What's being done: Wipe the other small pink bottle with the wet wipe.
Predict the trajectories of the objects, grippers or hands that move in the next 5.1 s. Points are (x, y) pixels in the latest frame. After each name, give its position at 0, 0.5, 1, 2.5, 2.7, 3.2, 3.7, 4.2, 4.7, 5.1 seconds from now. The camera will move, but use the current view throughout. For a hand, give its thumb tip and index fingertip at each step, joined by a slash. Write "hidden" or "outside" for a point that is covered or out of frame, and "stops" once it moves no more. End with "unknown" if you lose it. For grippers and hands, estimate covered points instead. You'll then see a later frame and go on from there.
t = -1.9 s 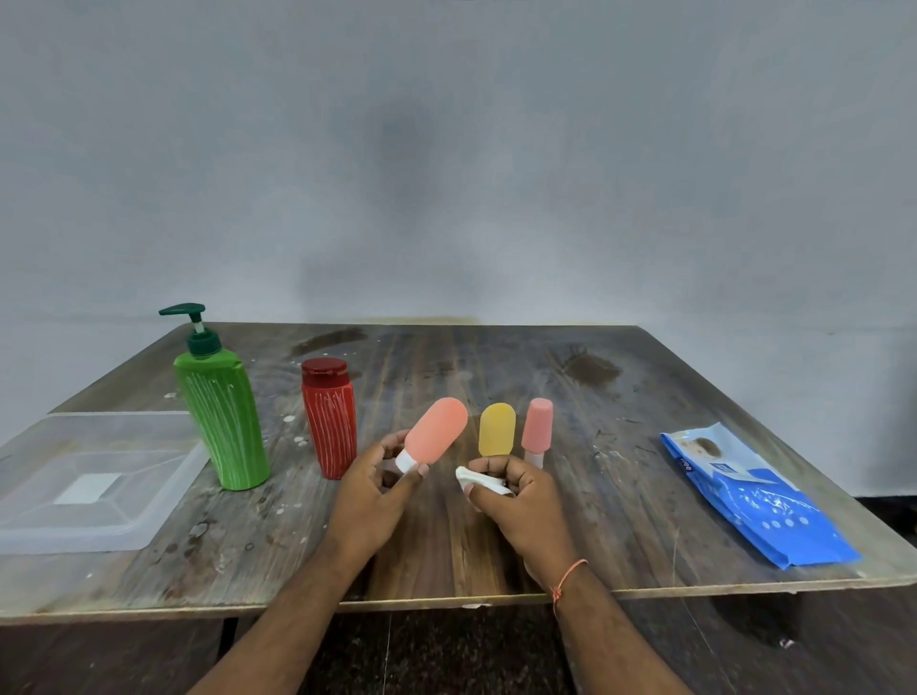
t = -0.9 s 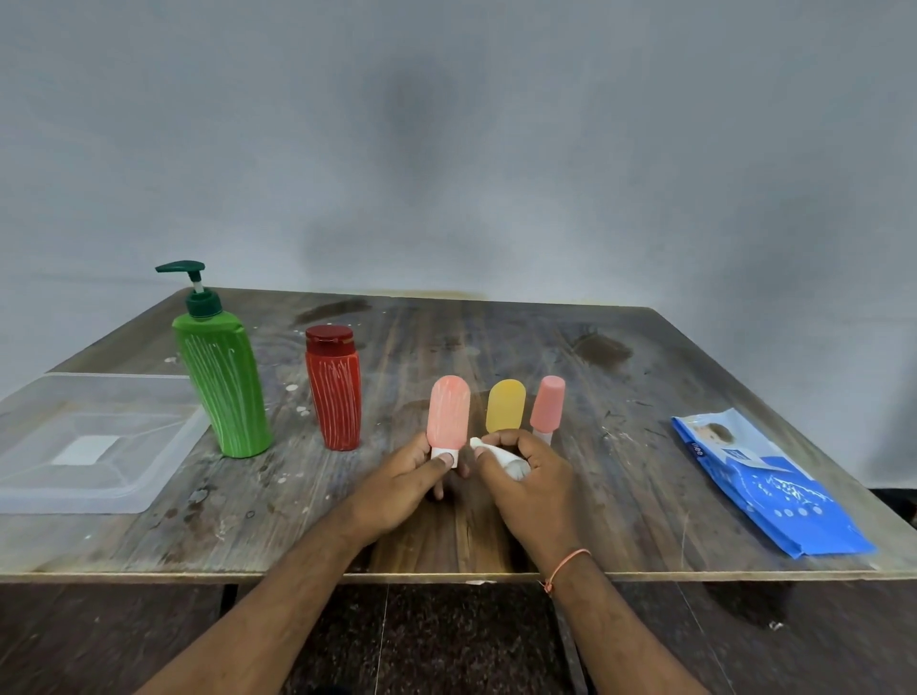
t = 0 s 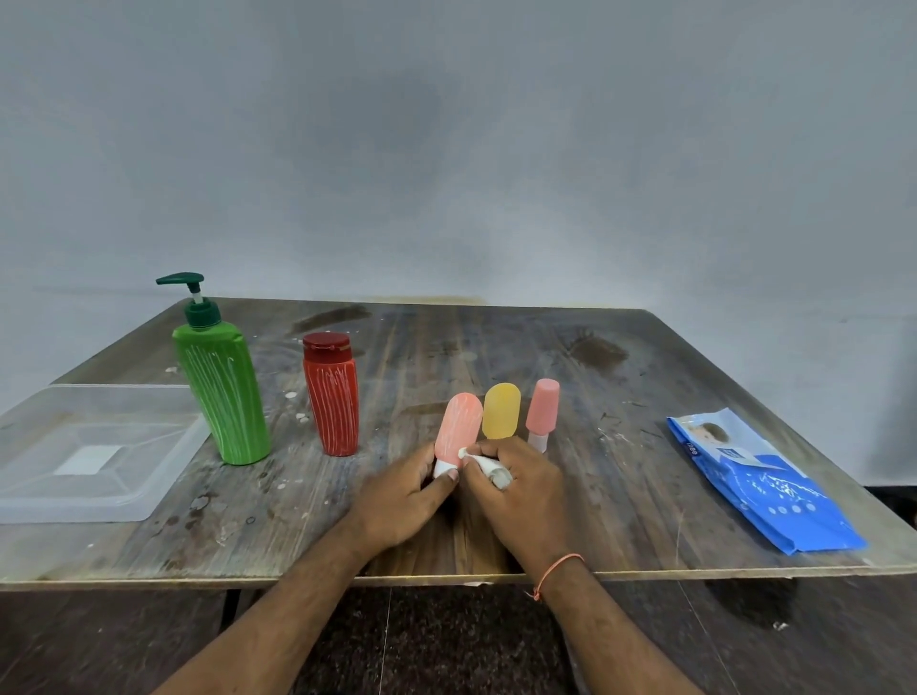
small salmon-pink oval squeeze bottle: (457, 431) (460, 433) (461, 435) (462, 441) (462, 442) (463, 443) (466, 445) (466, 448) (462, 442) (459, 440)
left hand: (457, 468)/(463, 451) (461, 472)/(460, 451) (465, 478)/(455, 460) (461, 480)/(449, 454) (460, 479)/(448, 452) (460, 479)/(448, 454) (461, 481)/(447, 456) (461, 481)/(447, 460) (457, 477)/(446, 447) (451, 476)/(439, 445)

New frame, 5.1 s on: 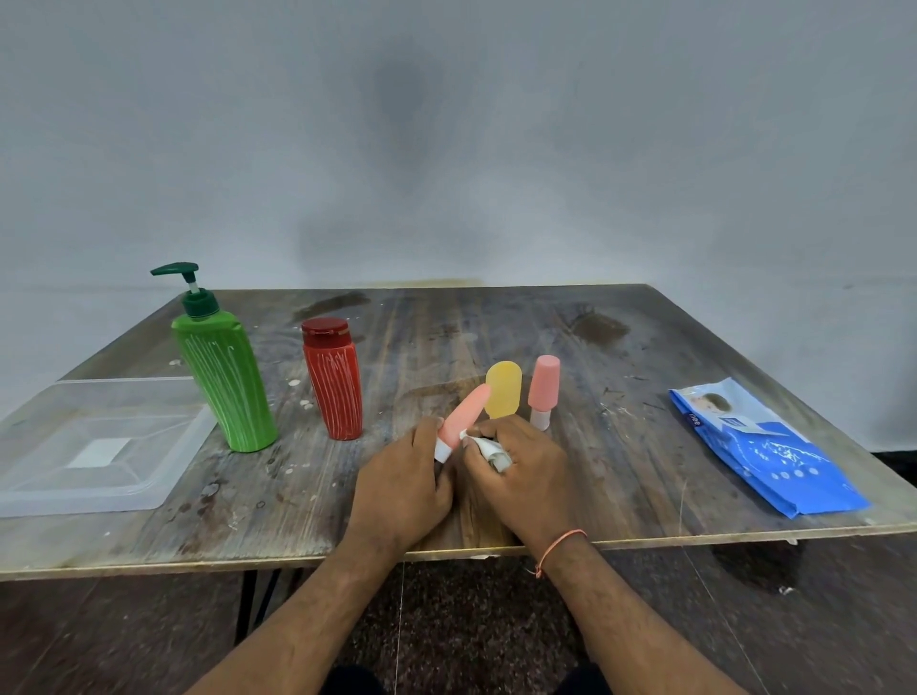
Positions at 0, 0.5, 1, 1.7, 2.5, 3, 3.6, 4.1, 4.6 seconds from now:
white wet wipe: (490, 450) (477, 460) (498, 436) (495, 446) (499, 446) (511, 438) stops
left hand: (455, 455)/(441, 425) (452, 460)/(440, 432) (462, 462)/(450, 445) (455, 447)/(454, 439) (450, 445)/(454, 451) (450, 445)/(451, 457) (455, 447)/(455, 452) (459, 450)/(457, 448) (462, 453)/(456, 444)
right hand: (476, 440)/(477, 438) (462, 449)/(469, 451) (483, 430)/(485, 425) (478, 439)/(480, 433) (481, 440)/(484, 435) (492, 429)/(495, 424) stops

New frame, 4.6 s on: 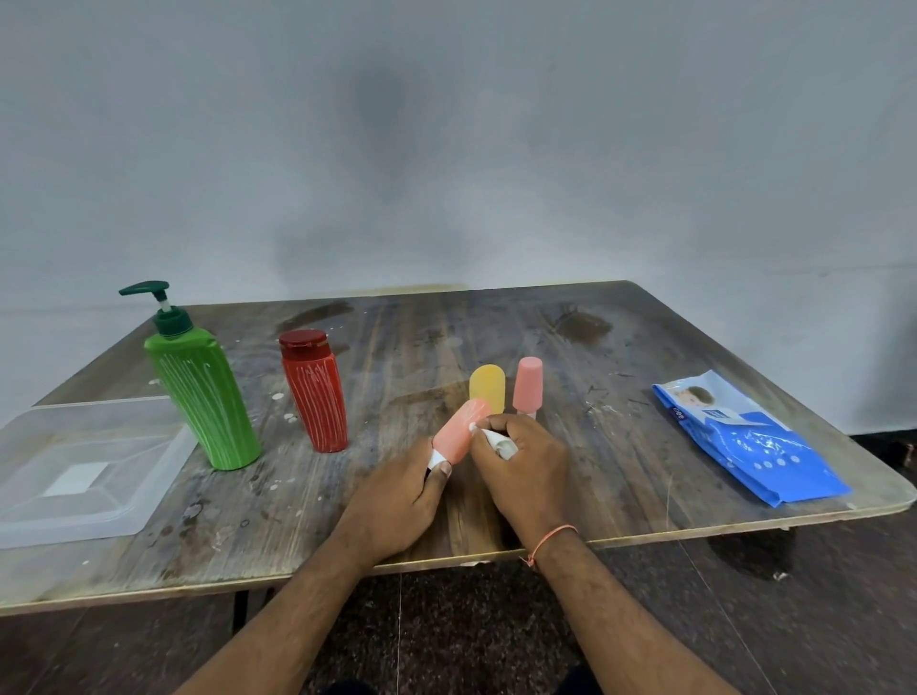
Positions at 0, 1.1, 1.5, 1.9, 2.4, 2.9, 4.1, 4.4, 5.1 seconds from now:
white wet wipe: (497, 441) (497, 443) (497, 443) (498, 444) (507, 439) (509, 434) (516, 431) stops
right hand: (478, 435)/(481, 432) (479, 438)/(483, 435) (480, 438)/(483, 434) (482, 438)/(485, 435) (488, 431)/(491, 428) (489, 425)/(490, 420) (496, 419)/(496, 414) (503, 416)/(503, 412) (497, 423)/(497, 419)

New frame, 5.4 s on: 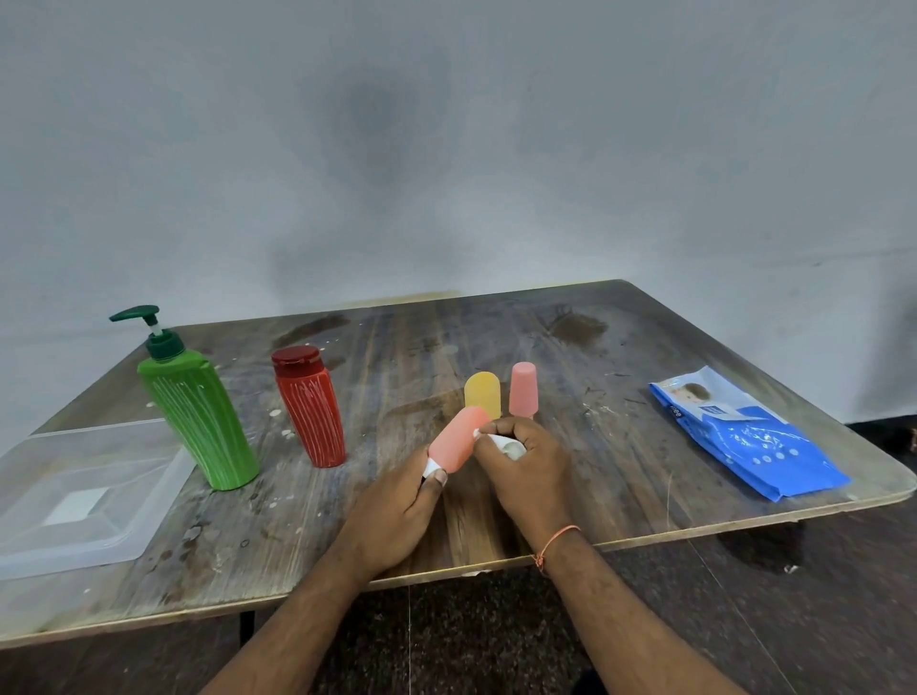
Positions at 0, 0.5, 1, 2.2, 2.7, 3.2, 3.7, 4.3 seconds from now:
small salmon-pink oval squeeze bottle: (457, 440) (456, 438) (459, 441) (447, 439) (455, 426) (455, 438) (444, 424) (433, 418)
white wet wipe: (506, 446) (514, 439) (517, 433) (475, 426) (435, 433) (492, 410) (476, 435) (452, 453)
left hand: (441, 469)/(443, 458) (440, 468)/(442, 453) (444, 471)/(443, 449) (432, 472)/(429, 437) (429, 472)/(430, 447) (433, 474)/(428, 437) (435, 464)/(434, 442) (426, 453)/(437, 458)
right hand: (482, 436)/(484, 435) (492, 429)/(494, 426) (497, 422)/(498, 414) (484, 438)/(474, 412) (454, 453)/(440, 437) (495, 425)/(493, 397) (466, 438)/(472, 416) (450, 458)/(445, 430)

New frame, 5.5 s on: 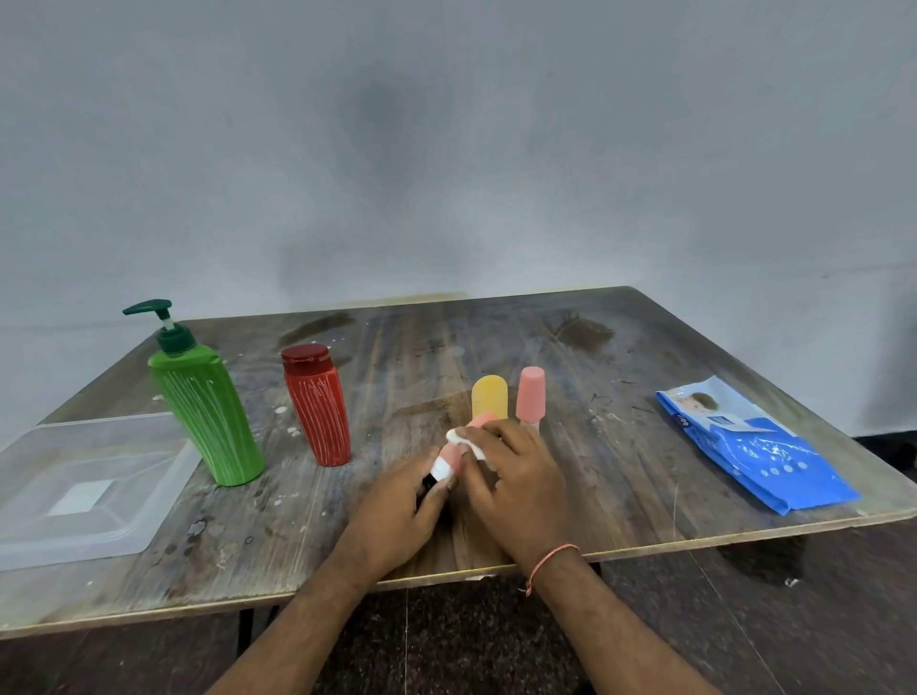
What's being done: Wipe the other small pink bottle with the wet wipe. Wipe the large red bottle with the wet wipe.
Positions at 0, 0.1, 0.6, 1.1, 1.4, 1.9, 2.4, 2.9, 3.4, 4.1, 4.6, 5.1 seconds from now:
small salmon-pink oval squeeze bottle: (457, 449) (463, 451) (464, 433) (466, 443) (461, 435) (440, 424) (426, 412) (441, 413) stops
white wet wipe: (464, 441) (484, 432) (444, 464) (514, 423) (505, 427) (458, 450) (475, 476) (509, 478) (507, 483) (507, 484) (484, 491) (476, 493)
left hand: (451, 474)/(461, 458) (454, 479)/(459, 455) (443, 474)/(459, 453) (449, 477)/(453, 453) (444, 471)/(449, 438) (425, 454)/(441, 462) (433, 447)/(427, 423) (449, 448)/(437, 421) (453, 442)/(443, 417) (428, 462)/(409, 429) (362, 436)/(272, 399) (366, 426)/(333, 412)
right hand: (469, 452)/(461, 429) (485, 441)/(475, 417) (451, 471)/(440, 453) (508, 425)/(504, 404) (494, 427)/(500, 412) (455, 461)/(461, 449) (475, 476)/(474, 466) (511, 479)/(509, 468) (506, 485)/(505, 472) (506, 485)/(507, 474) (486, 489)/(485, 480) (476, 489)/(477, 481)

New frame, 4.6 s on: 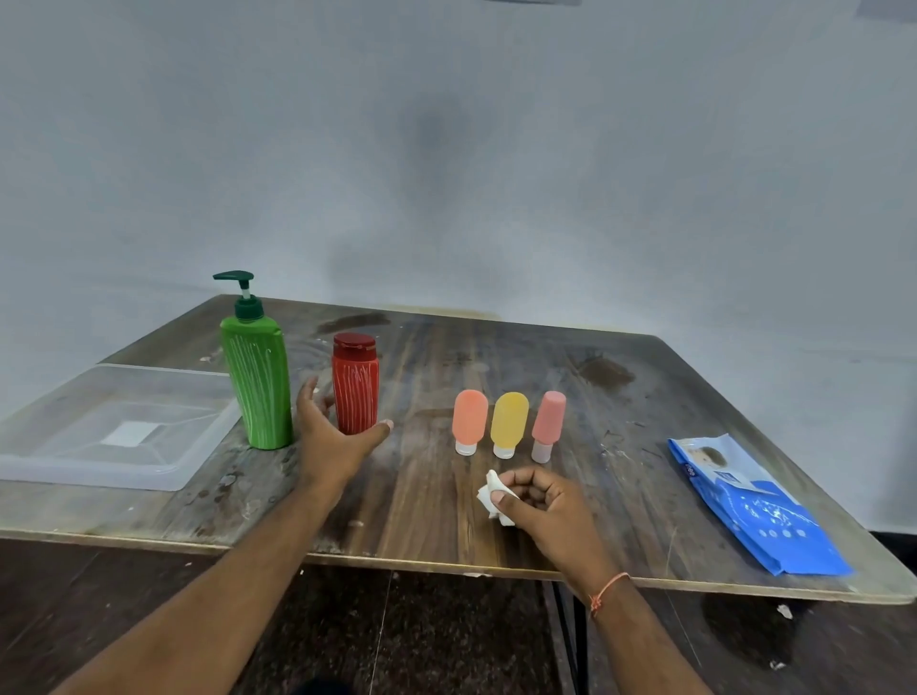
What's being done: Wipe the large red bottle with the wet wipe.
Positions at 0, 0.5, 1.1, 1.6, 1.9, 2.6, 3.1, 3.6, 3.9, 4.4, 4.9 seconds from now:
white wet wipe: (494, 496) (486, 496) (480, 480) (457, 471) (457, 472) (451, 485) (453, 491) (443, 490) (446, 485) (445, 494) (441, 486)
large red bottle: (355, 387) (359, 391) (415, 421) (409, 418) (412, 419) (413, 420) (418, 420) stops
left hand: (390, 426)/(315, 378) (394, 417)/(366, 400) (382, 402)/(434, 410) (375, 398)/(432, 412) (380, 398)/(434, 412) (381, 399)/(440, 418) (388, 398)/(448, 424) stops
right hand: (496, 495)/(497, 486) (487, 493)/(489, 486) (475, 477)/(478, 469) (445, 473)/(446, 459) (447, 471)/(446, 459) (441, 485)/(443, 478) (443, 486)/(450, 487) (436, 490)/(434, 479) (438, 486)/(435, 473) (437, 495)/(436, 485) (436, 487)/(427, 474)

